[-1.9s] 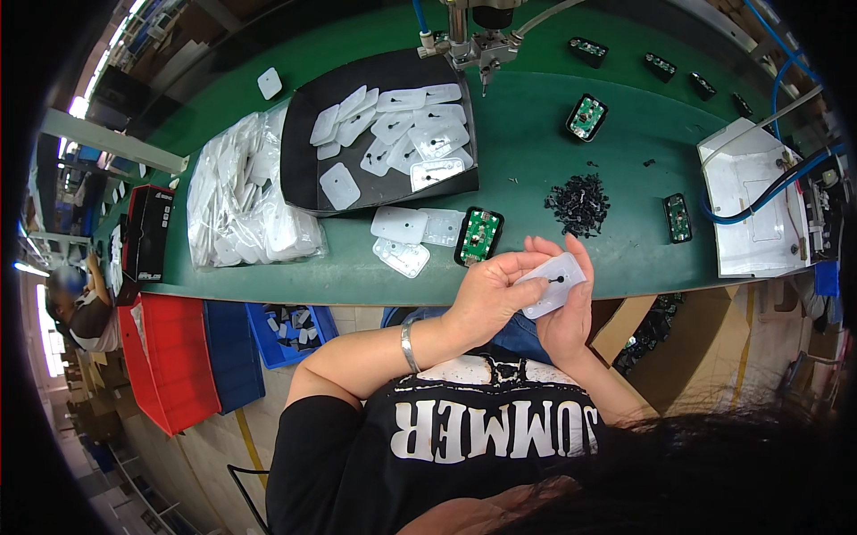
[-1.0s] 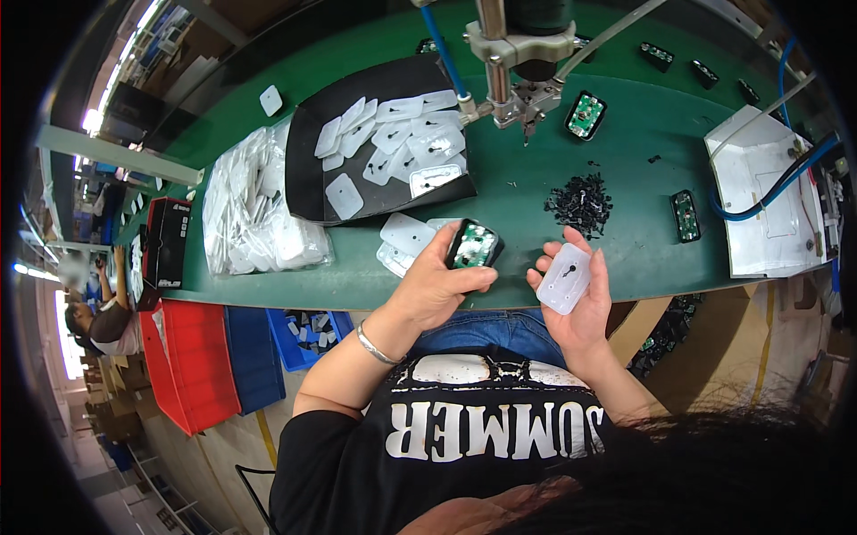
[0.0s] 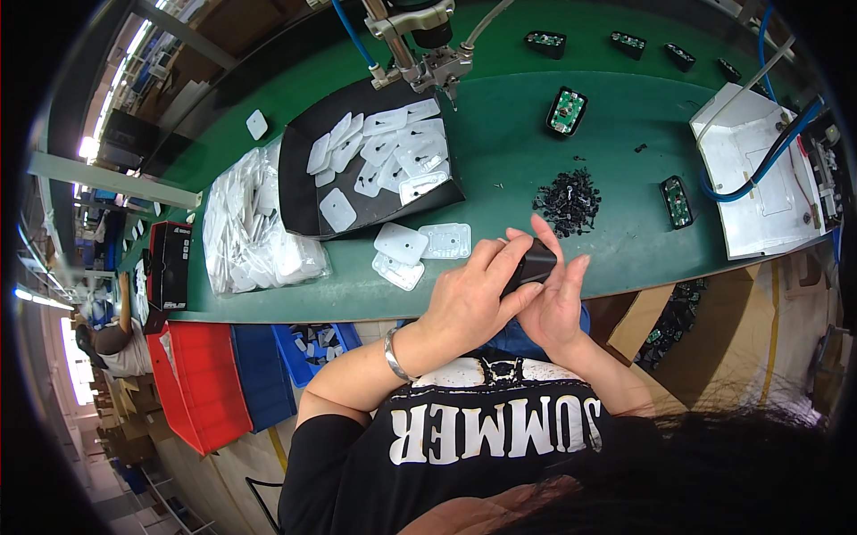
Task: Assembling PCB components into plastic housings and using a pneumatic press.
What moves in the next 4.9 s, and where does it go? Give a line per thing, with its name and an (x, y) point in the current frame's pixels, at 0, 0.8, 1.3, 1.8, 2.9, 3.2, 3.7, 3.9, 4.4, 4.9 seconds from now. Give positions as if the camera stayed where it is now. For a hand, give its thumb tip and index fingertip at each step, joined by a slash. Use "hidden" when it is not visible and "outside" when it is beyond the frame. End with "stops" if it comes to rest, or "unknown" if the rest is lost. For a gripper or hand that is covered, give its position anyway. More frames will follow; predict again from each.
white plastic cover: (511, 269) (471, 273) (484, 263) (482, 267) (470, 242) (477, 246) (483, 244) (484, 246) (479, 239) (321, 224)
green pneumatic screwdriver: (428, 27) outside (513, 43) (482, 48) (522, 92) (431, 148) (533, 97) (526, 104) (399, 164) outside
left hand: (540, 292)/(531, 244) (488, 268)/(491, 233) (508, 257)/(516, 231) (510, 256)/(522, 229) (495, 232)/(505, 217) (497, 233)/(507, 214) (497, 233)/(510, 219) (499, 232)/(515, 218) (503, 228)/(514, 212) (348, 213)/(355, 171)
right hand: (601, 257)/(543, 221) outside outside outside outside (603, 67)/outside outside outside (509, 52)/outside outside

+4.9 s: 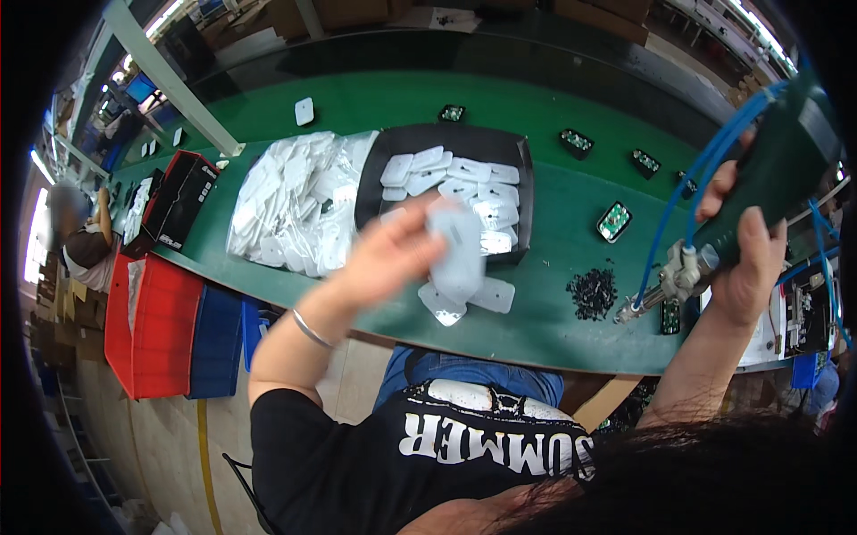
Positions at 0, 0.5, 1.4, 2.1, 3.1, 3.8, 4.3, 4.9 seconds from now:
white plastic cover: (457, 250) (380, 112) (337, 111) stops
green pneumatic screwdriver: (743, 214) (699, 94) (655, 102) stops
black housing with circuit board: (453, 114) (453, 114) (442, 93) (315, 155) (467, 349) (537, 333) (534, 329) hidden
white plastic cover: hidden hidden hidden (468, 177) (521, 340) (537, 344) (524, 335) (509, 323)
left hand: (449, 244)/(460, 207) (389, 115)/(381, 112) (454, 106)/(446, 87) (336, 167)/(337, 139) (466, 342)/(473, 311) (536, 342)/(525, 297) (541, 358)/(535, 306) (509, 328)/(522, 292)
right hand: (753, 214)/(746, 142) (687, 136)/(724, 106) (492, 180)/(492, 160) (474, 195)/(484, 164) (574, 336)/(525, 321) (587, 350)/(531, 313) (580, 383)/(544, 313) (707, 271)/(742, 197)

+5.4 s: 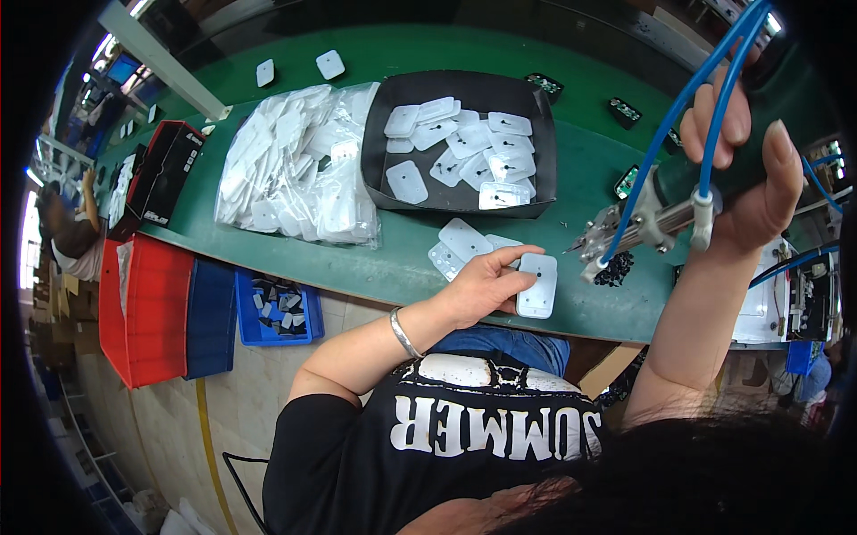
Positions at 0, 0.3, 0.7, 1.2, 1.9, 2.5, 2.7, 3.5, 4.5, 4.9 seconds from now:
green pneumatic screwdriver: (710, 174) (723, 193) (724, 203) (737, 223) (725, 230) (737, 223) (732, 235) (732, 242) (611, 17) (611, 17)
white plastic cover: (537, 285) (551, 281) (555, 280) (536, 266) (553, 261) (543, 268) (554, 267) (540, 276) (375, 56) (375, 56)
black housing with circuit board: (544, 86) (544, 86) (544, 86) (544, 86) (544, 86) (544, 86) (544, 86) (544, 86) (544, 86) (495, 49)
left hand: (538, 279)/(549, 257) (557, 272)/(568, 256) (562, 271)/(570, 255) (540, 259)/(547, 246) (556, 251)/(560, 241) (545, 258)/(549, 252) (558, 257)/(560, 253) (544, 270)/(550, 258) (482, 63)/(476, 46) (500, 82)/(511, 59)
right hand: (794, 136)/(737, 61) (807, 181)/(739, 61) (799, 209)/(752, 90) (819, 208)/(764, 87) (814, 218)/(762, 91) (824, 209)/(772, 94) (824, 216)/(765, 89) (837, 242)/(790, 108) (689, 235)/(685, 234) (574, 279)/(580, 269)

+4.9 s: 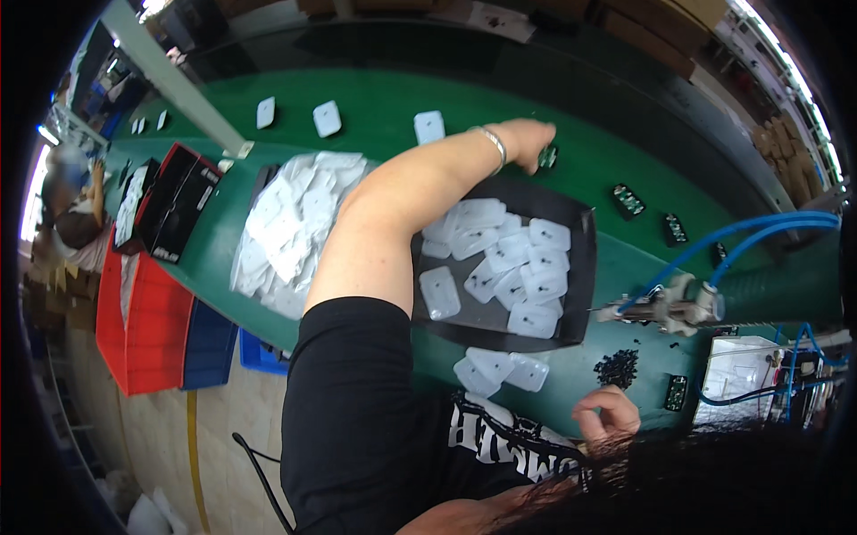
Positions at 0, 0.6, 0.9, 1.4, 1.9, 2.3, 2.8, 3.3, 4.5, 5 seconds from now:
black housing with circuit board: (546, 156) (363, 298) (375, 307) (375, 307) (365, 307) (360, 316) (340, 355) (401, 400) (395, 381) (393, 387)
bunch of white plastic covers: hidden (478, 214) (482, 215) (473, 217) (442, 217) (447, 211) (474, 386) (436, 376) (442, 371) (442, 371)
left hand: (538, 172)/(552, 144) (403, 334)/(410, 269) (407, 354)/(429, 289) (408, 350)/(424, 285) (400, 349)/(414, 286) (397, 354)/(407, 294) (371, 389)/(376, 326) (425, 424)/(435, 378) (388, 343)/(434, 347) (380, 346)/(433, 348)
right hand: (582, 411)/(589, 405) (505, 241)/(511, 202) (499, 239)/(508, 199) (483, 234)/(482, 197) (462, 236)/(453, 201) (476, 208)/(456, 193) (498, 371)/(490, 362) (467, 384)/(451, 369) (489, 263)/(481, 229) (493, 269)/(486, 241)

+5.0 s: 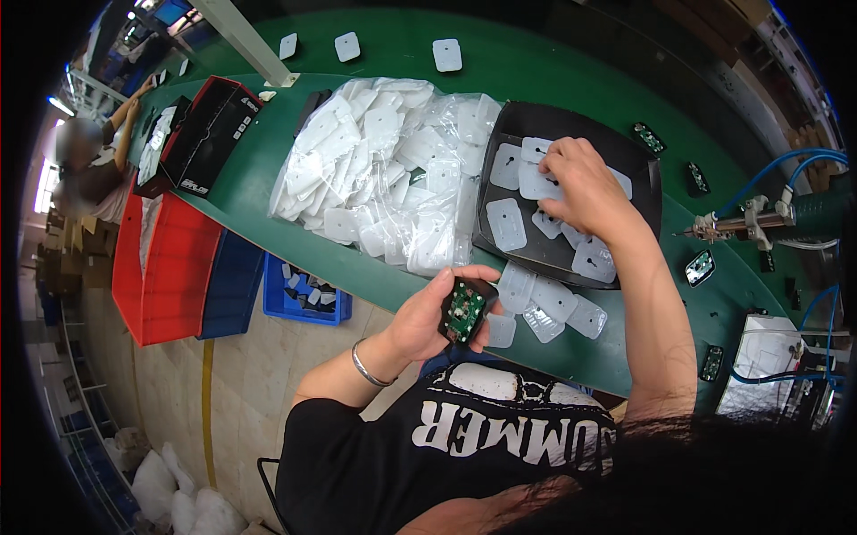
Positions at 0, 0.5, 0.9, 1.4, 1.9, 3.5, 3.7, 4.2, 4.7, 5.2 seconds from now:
green pneumatic screwdriver: (814, 214) (814, 214) (814, 214) (814, 214) (814, 214) (809, 363) (810, 406) (808, 413) (801, 417) (796, 421)
black housing with circuit board: (466, 310) (521, 369) (591, 376) (626, 360) (623, 360) hidden hidden hidden hidden hidden
white plastic cover: (540, 181) (581, 341) (634, 362) (645, 367) (635, 371) (615, 347) (633, 355) (639, 351) (623, 341) (631, 337)
left hand: (450, 266)/(502, 275) (541, 346)/(564, 338) (611, 340)/(625, 361) (628, 384)/(651, 352) (615, 385)/(639, 348) (620, 346)/(627, 328) (640, 355)/(644, 341) (647, 352)/(650, 340) (634, 344)/(634, 324) (641, 340)/(642, 321)
right hand: (563, 203)/(559, 173) (586, 370)/(599, 322) (673, 368)/(649, 335) (666, 359)/(639, 329) (664, 366)/(635, 326) (834, 327)/(832, 281) (827, 384)/(845, 303) (816, 403)/(840, 328) (825, 404)/(841, 325) (817, 414)/(840, 328)

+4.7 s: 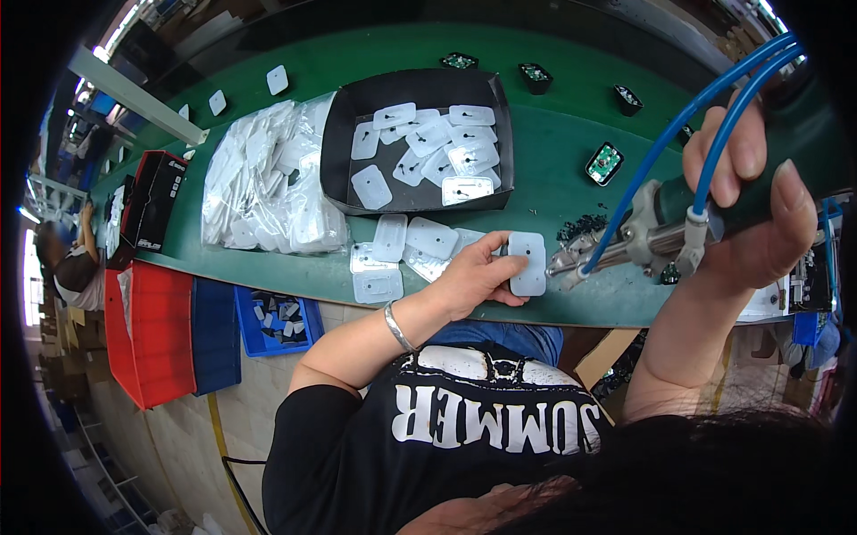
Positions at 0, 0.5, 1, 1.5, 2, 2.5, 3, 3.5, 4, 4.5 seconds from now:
green pneumatic screwdriver: (737, 201) (722, 205) (736, 203) (717, 214) (709, 218) (735, 83) (686, 28) (679, 69) stops
white plastic cover: (526, 263) (531, 256) (515, 252) (536, 261) (541, 262) (356, 72) (339, 65) stops
black housing with circuit board: (459, 62) (459, 62) (459, 62) (459, 62) (459, 62) (459, 62) (459, 62) (349, 11) (296, 96) (311, 180)
left hand: (532, 260)/(535, 243) (534, 252)/(540, 236) (524, 251)/(522, 231) (538, 253)/(540, 245) (546, 256)/(548, 247) (354, 72)/(355, 47) (387, 60)/(381, 32) (420, 56)/(418, 35) (366, 126)/(370, 97) (308, 184)/(349, 146)
right hand: (794, 178)/(737, 65) (782, 192)/(725, 59) (794, 186)/(746, 73) (788, 200)/(729, 56) (763, 220)/(720, 86) (708, 100)/(713, 45) (670, 68)/(710, 39) (488, 228)/(481, 212) (494, 204)/(490, 177) (481, 197)/(482, 177)

